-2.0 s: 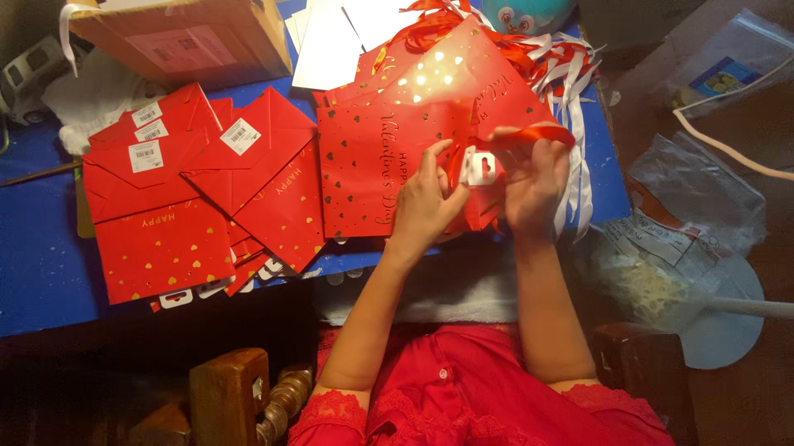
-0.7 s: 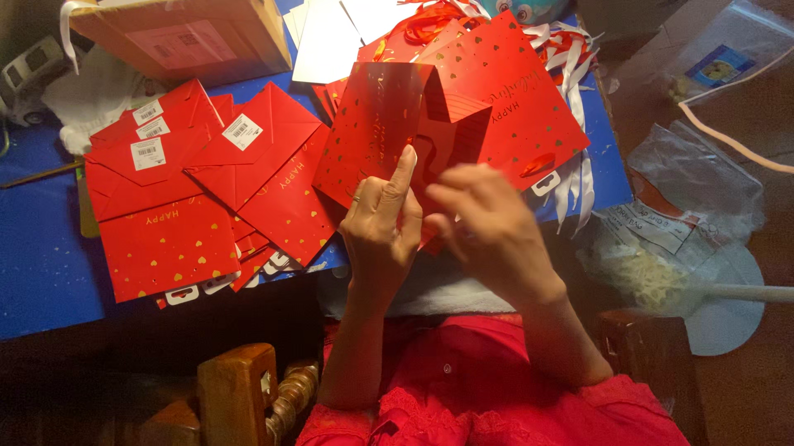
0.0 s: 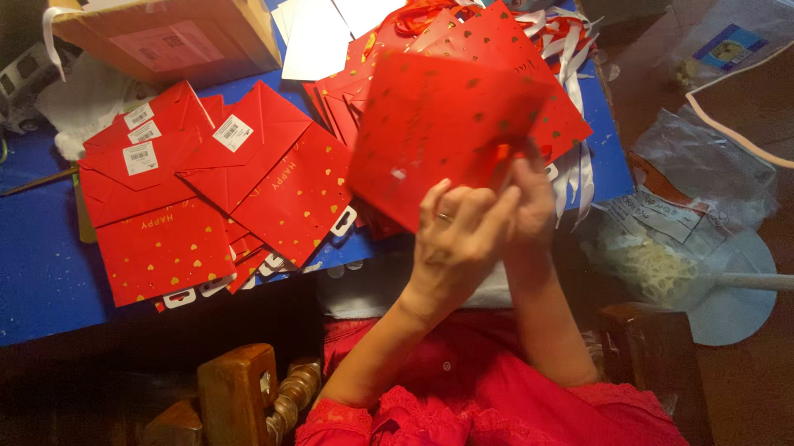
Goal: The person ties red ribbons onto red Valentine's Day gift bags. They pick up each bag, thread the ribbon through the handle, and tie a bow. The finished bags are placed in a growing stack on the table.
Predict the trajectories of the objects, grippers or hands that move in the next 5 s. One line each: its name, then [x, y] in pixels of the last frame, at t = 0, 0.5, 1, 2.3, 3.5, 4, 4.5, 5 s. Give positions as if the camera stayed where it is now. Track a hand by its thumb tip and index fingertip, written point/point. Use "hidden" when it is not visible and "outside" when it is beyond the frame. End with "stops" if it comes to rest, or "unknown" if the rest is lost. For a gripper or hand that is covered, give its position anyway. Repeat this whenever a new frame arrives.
red Valentine's gift bag: [440, 136] [488, 105] [444, 100] [405, 83] [437, 53] stops
red Valentine's gift bag: [269, 172] [269, 172] [269, 172] [275, 159] [391, 125] [400, 131] [393, 129] [391, 128]
red ribbon: [504, 151] [539, 158] hidden hidden hidden hidden hidden hidden
red ribbon: hidden hidden hidden hidden hidden hidden [512, 92] [495, 131]
left hand: [500, 219]/[510, 189] [519, 222]/[512, 172] [498, 206]/[485, 156] [404, 199]/[386, 164] [402, 180]/[398, 166] [442, 152]/[440, 147] stops
right hand: [527, 162]/[515, 127] [579, 139]/[611, 111] [513, 134]/[538, 99] [432, 151]/[439, 119] [437, 174]/[451, 131] [534, 106]/[543, 101] [512, 114]/[529, 78] [513, 159]/[508, 150]

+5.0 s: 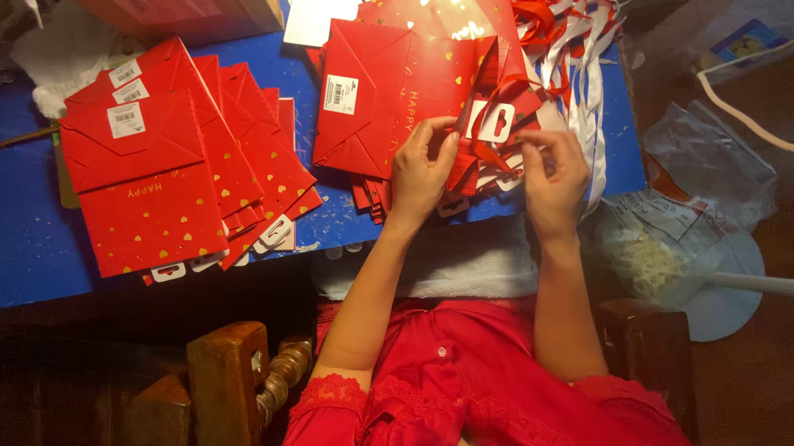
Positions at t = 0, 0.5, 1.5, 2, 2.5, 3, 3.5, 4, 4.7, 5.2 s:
red ribbon: [511, 114] [557, 104] [532, 134] [527, 143] [556, 142] [562, 139] [561, 143] [557, 145] [555, 136] [552, 131]
left hand: [454, 134]/[452, 121] [452, 133]/[448, 139] [447, 144]/[451, 126] [455, 144]/[458, 141] [450, 141]/[454, 138] [459, 142]/[459, 132] [454, 135]/[457, 133] [446, 129]/[450, 129] [446, 134]/[450, 131] [436, 127]/[441, 131]
right hand: [527, 145]/[523, 136] [531, 154]/[528, 152] [464, 142]/[468, 136] [523, 151]/[516, 157] [483, 149]/[481, 137] [480, 156]/[486, 146] [478, 155]/[485, 146] [480, 152]/[485, 144] [476, 148]/[484, 146] [478, 146]/[486, 144]

